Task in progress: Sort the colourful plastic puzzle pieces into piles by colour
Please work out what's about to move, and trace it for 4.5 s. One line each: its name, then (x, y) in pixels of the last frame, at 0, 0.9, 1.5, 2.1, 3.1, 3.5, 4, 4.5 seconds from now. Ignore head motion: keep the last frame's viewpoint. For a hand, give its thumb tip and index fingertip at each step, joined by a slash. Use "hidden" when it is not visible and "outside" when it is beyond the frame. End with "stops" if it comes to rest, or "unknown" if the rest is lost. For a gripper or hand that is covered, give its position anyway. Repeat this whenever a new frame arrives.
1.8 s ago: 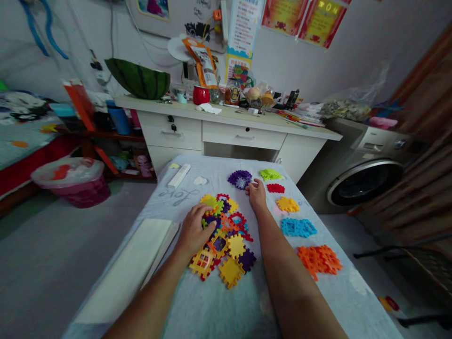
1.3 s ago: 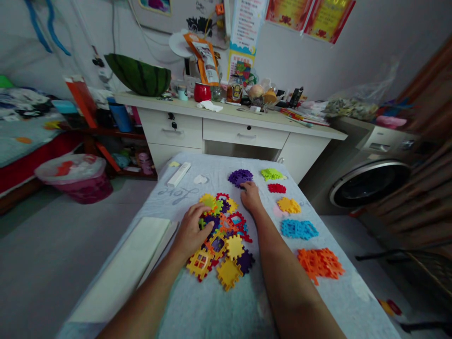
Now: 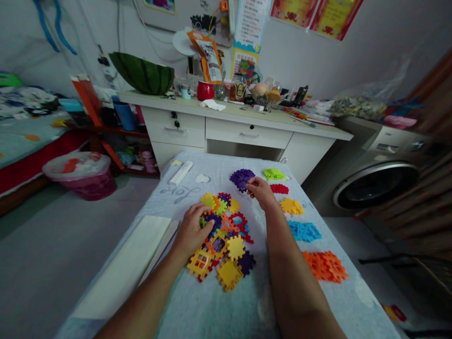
purple puzzle piece: (225, 199) (225, 199) (225, 199) (222, 197) (241, 181) (241, 181) (239, 182) (244, 183)

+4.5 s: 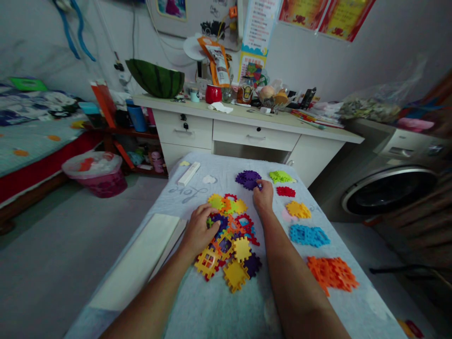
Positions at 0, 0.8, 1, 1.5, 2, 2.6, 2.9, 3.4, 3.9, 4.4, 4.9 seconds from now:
orange window puzzle piece: hidden hidden hidden (226, 202) (235, 199) (287, 223) (325, 253) (341, 269) hidden hidden hidden
heap of mixed puzzle pieces: (229, 235) (229, 235) (229, 235) (229, 235) (229, 235) (229, 235) (229, 235) (229, 235) (230, 236) (229, 233) (230, 223)
large yellow square piece: (236, 275) (236, 275) (236, 275) (236, 275) (236, 275) (236, 275) (236, 275) (236, 275) (236, 275) (235, 256) (247, 231)
yellow window puzzle piece: (207, 261) (207, 261) (207, 261) (207, 261) (207, 261) (207, 261) (207, 261) (207, 261) (207, 261) (221, 248) (220, 229)
left hand: (217, 221)/(218, 213) (216, 220)/(217, 213) (216, 219)/(217, 212) (215, 220)/(216, 212) (218, 222)/(219, 214) (221, 225)/(221, 216) (226, 229)/(225, 219) (227, 230)/(225, 220) (223, 255)/(223, 218) (223, 264)/(227, 222) (229, 234)/(225, 214)
right hand: (256, 189)/(255, 182) (254, 190)/(252, 183) (242, 195)/(238, 193) (226, 206)/(227, 200) (239, 192)/(240, 191) (291, 217)/(288, 216) (329, 246)/(326, 244) (344, 263)/(338, 261) (263, 272)/(261, 237) (239, 264)/(240, 226) (243, 236)/(241, 222)

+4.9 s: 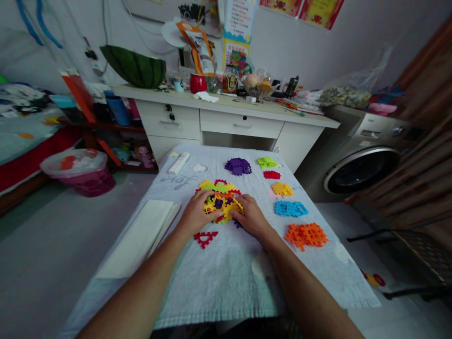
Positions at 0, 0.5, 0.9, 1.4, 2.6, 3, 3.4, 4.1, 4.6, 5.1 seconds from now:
large yellow square piece: (235, 207) (243, 199) (244, 200) (245, 204) (284, 188) hidden hidden hidden hidden hidden
small yellow square piece: (232, 221) (232, 221) (232, 221) (232, 221) (232, 221) (234, 216) (243, 200) (236, 211) (241, 206) (278, 187)
yellow open frame piece: (217, 221) (217, 221) (217, 221) (217, 221) (217, 221) (217, 206) (215, 208) (208, 200) (209, 203) (212, 208)
yellow window puzzle piece: (210, 205) (208, 224) stops
left hand: (220, 211)/(215, 194) (219, 206)/(216, 198) (215, 204)/(213, 197) (215, 203)/(213, 197) (215, 203)/(212, 195) (214, 205)/(212, 198) (212, 203)/(211, 202) (205, 203)/(208, 200) (207, 205)/(214, 203) (210, 198)/(211, 199)
right hand: (232, 212)/(230, 201) (242, 201)/(237, 200) (250, 207)/(243, 194) (247, 211)/(242, 200) (258, 205)/(252, 193) (235, 223)/(233, 209) (249, 202)/(247, 200) (239, 222)/(236, 204) (243, 215)/(239, 198) (281, 192)/(276, 181)

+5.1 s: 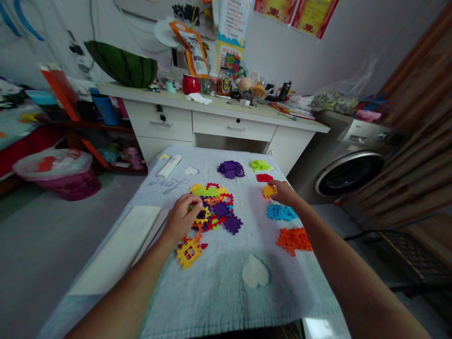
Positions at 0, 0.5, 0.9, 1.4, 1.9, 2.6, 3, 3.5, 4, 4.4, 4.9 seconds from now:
yellow open frame piece: (202, 214) (201, 215) (199, 215) (235, 192) (278, 193) (278, 194) hidden hidden hidden hidden hidden
yellow window puzzle piece: (189, 252) (189, 252) (189, 252) (189, 252) (189, 254) (198, 234) (198, 212) (195, 211) (192, 204) hidden hidden
purple square piece: (232, 224) (232, 224) (232, 224) (232, 224) (232, 224) (232, 224) (235, 216) (245, 205) (239, 213) (239, 188) (239, 175)
red triangle piece: (203, 246) (203, 246) (203, 246) (203, 246) (203, 246) (203, 246) (203, 246) (203, 246) (203, 246) (190, 253) (195, 229)
left hand: (200, 203)/(201, 204) (196, 202)/(197, 201) (189, 206)/(194, 198) (191, 221)/(191, 211) (190, 251)/(197, 208) (197, 232)/(201, 205) (196, 212)/(199, 203) (195, 208)/(197, 201) (199, 206)/(195, 193) (195, 256)/(199, 205) (199, 232)/(201, 201)
right hand: (274, 196)/(268, 185) (239, 206)/(234, 196) (202, 225)/(199, 209) (238, 199)/(237, 190) (284, 191)/(286, 193) (241, 211)/(239, 200) (234, 222)/(231, 205) (244, 208)/(241, 198) (241, 221)/(237, 204) (240, 194)/(241, 186) (240, 182)/(239, 175)

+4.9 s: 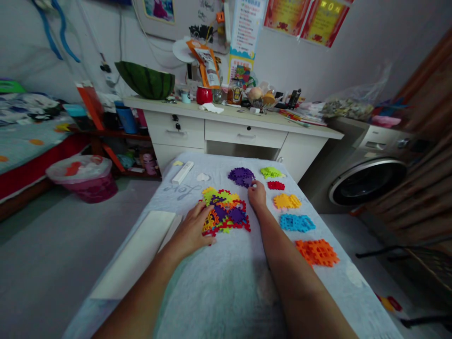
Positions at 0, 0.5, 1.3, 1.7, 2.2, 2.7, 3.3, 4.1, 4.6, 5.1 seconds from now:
purple puzzle piece: hidden (217, 200) (220, 199) (239, 182) (242, 184) (241, 181) hidden hidden hidden hidden
purple square piece: (237, 216) (237, 216) (237, 216) (237, 216) (237, 216) (237, 216) (241, 213) (256, 189) (246, 184) (240, 183)
left hand: (211, 240)/(213, 209) (219, 219)/(214, 205) (220, 222)/(213, 201) (220, 221)/(213, 202) (210, 207)/(201, 199) (211, 211)/(207, 200) (209, 211)/(208, 202) stops
right hand: (251, 189)/(251, 182) (243, 193)/(242, 191) (226, 198)/(221, 196) (243, 185)/(241, 185) (248, 185)/(248, 182) (242, 192)/(238, 185) (244, 209)/(245, 209) (258, 187)/(261, 184) (252, 186)/(251, 184) (245, 192)/(240, 187)

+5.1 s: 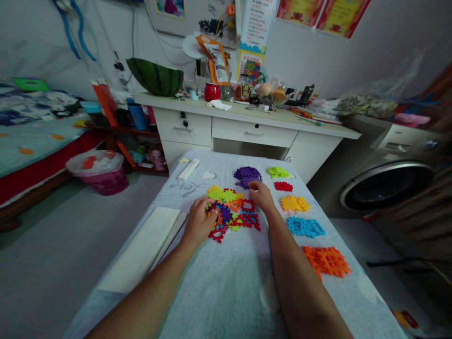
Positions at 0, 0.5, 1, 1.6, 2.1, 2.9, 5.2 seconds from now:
lime green puzzle piece: (230, 196) (224, 197) (221, 201) (240, 187) (261, 179) (281, 172) (278, 168)
right hand: (251, 192)/(246, 187) (228, 201)/(226, 189) (231, 202)/(227, 197) (244, 185)/(246, 182) unknown

